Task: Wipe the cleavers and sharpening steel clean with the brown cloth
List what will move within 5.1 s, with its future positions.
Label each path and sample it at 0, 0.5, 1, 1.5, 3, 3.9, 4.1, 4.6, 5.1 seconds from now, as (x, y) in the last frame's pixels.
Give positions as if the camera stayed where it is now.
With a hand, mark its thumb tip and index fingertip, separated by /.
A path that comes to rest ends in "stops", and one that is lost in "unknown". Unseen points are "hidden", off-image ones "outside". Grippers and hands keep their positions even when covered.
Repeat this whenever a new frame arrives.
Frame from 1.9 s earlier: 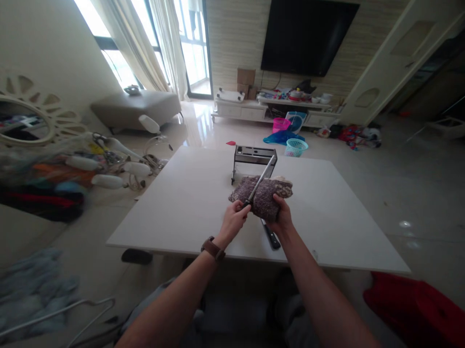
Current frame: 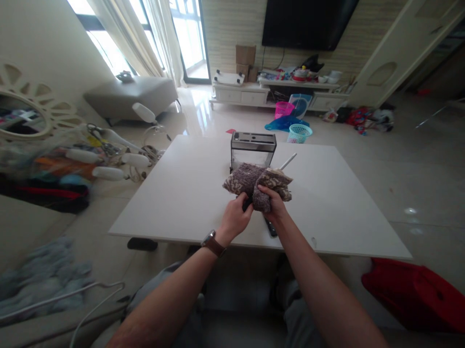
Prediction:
brown patterned cloth: (258, 184) (282, 182) (263, 186) (270, 185) (297, 181) (311, 181) (286, 184) (264, 187) (305, 181)
black-handled sharpening steel: (267, 182) (261, 182) (268, 185) (266, 186) (268, 191) (266, 190) (263, 182) (267, 183) (265, 193)
left hand: (252, 204)/(250, 206) (252, 201)/(247, 207) (256, 202)/(251, 209) (252, 198)/(248, 209) (251, 201)/(248, 208) (246, 200)/(241, 209) (247, 197)/(244, 203) (253, 200)/(250, 208) (249, 201)/(242, 211)
right hand: (257, 186)/(258, 184) (284, 176)/(282, 174) (260, 184)/(262, 182) (265, 183)/(267, 181) (289, 176)/(295, 174) (304, 176)/(308, 173) (283, 179)/(282, 177) (258, 189)/(263, 186) (299, 176)/(303, 174)

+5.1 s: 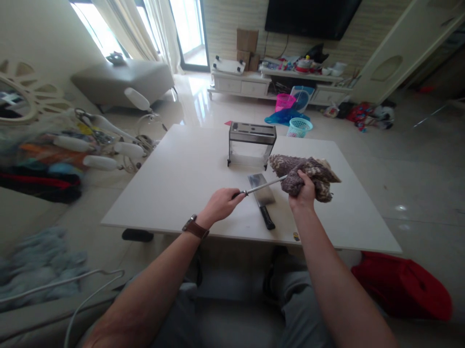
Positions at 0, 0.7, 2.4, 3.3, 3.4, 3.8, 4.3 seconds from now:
brown patterned cloth: (304, 175) (259, 181) (258, 183) (258, 184) (258, 184) (273, 179) (263, 179)
right hand: (298, 170)/(302, 168) (256, 182)/(259, 179) (255, 181)/(254, 181) (255, 182)/(255, 183) (255, 183)/(256, 183) (270, 176)/(271, 176) (261, 178)/(262, 177)

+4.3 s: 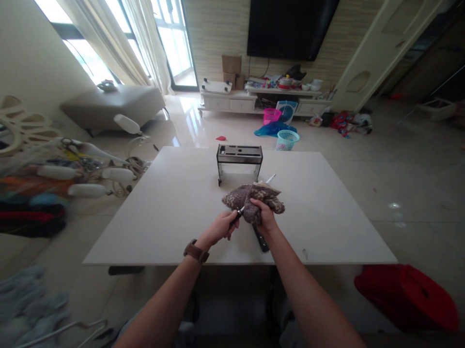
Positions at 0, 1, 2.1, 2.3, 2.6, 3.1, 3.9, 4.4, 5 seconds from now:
brown patterned cloth: (254, 200) (264, 197) (275, 194) (252, 197) (248, 201) (288, 192) (255, 197) (282, 194) (247, 202)
left hand: (240, 210)/(237, 228) (238, 207)/(235, 223) (230, 210)/(228, 218) (235, 209)/(234, 222) (238, 209)/(236, 225) (230, 211)/(222, 225) (239, 208)/(233, 226) (232, 208)/(227, 225) (237, 207)/(233, 225)
right hand: (251, 199)/(252, 197) (261, 194)/(262, 193) (271, 191)/(272, 190) (251, 198)/(253, 196) (245, 201)/(248, 199) (283, 188)/(286, 186) (253, 196)/(257, 195) (279, 189)/(280, 187) (244, 202)/(248, 199)

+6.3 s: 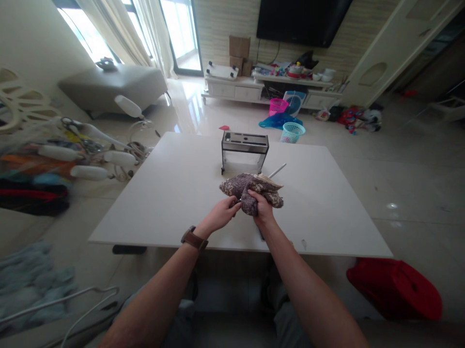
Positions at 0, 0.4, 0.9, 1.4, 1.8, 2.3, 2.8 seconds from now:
brown patterned cloth: (252, 190) (282, 184) (259, 188) (264, 187) (297, 184) (251, 185) (233, 193)
black-handled sharpening steel: (256, 189) (257, 194) (258, 187) (258, 189) (248, 181) (209, 176) (181, 174)
left hand: (242, 204)/(236, 210) (238, 202)/(235, 211) (238, 201)/(235, 202) (239, 206)/(234, 207) (233, 200)/(228, 208) (232, 186)/(223, 195) (220, 186)/(210, 196)
right hand: (248, 190)/(252, 188) (277, 181)/(280, 179) (257, 186)/(259, 184) (260, 186)/(264, 184) (294, 180)/(295, 176) (264, 186)/(261, 181) (253, 192)/(254, 192)

